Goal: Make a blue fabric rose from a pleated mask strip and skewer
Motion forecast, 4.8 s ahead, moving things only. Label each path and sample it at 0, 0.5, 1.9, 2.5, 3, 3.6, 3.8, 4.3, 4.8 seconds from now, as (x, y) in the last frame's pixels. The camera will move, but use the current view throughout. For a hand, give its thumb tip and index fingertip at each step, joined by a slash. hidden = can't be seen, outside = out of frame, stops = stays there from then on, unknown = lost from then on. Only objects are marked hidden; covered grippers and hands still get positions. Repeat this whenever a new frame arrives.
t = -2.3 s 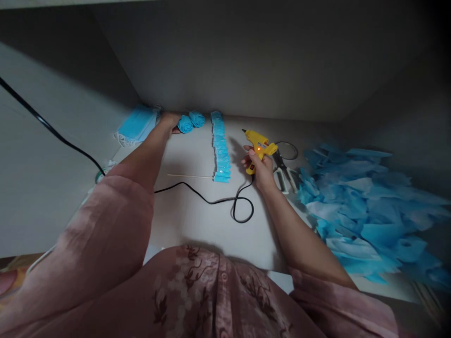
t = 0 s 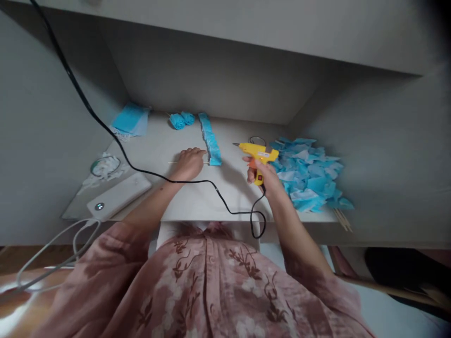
yellow hot glue gun: (258, 154) (253, 141) (238, 151) (238, 154) (237, 156) (236, 157) (235, 156) (236, 156) (240, 153)
left hand: (200, 161)/(205, 155) (199, 154)/(203, 153) (202, 162)/(201, 162) stops
right hand: (251, 159)/(241, 163) (245, 146)/(242, 151) (238, 156)/(237, 161) (238, 158)/(240, 165) (236, 161)/(241, 167) (234, 161)/(239, 168) (234, 162)/(239, 168) (233, 164)/(238, 167) (237, 161)/(239, 165)

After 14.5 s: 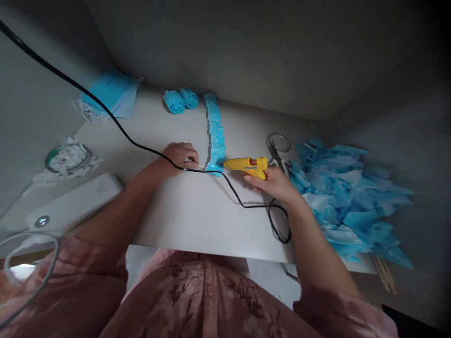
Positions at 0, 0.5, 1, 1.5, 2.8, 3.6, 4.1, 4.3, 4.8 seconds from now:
left hand: (198, 164)/(195, 166) (206, 158)/(204, 160) (211, 158)/(207, 160) (207, 158)/(207, 160) (195, 164)/(195, 167) stops

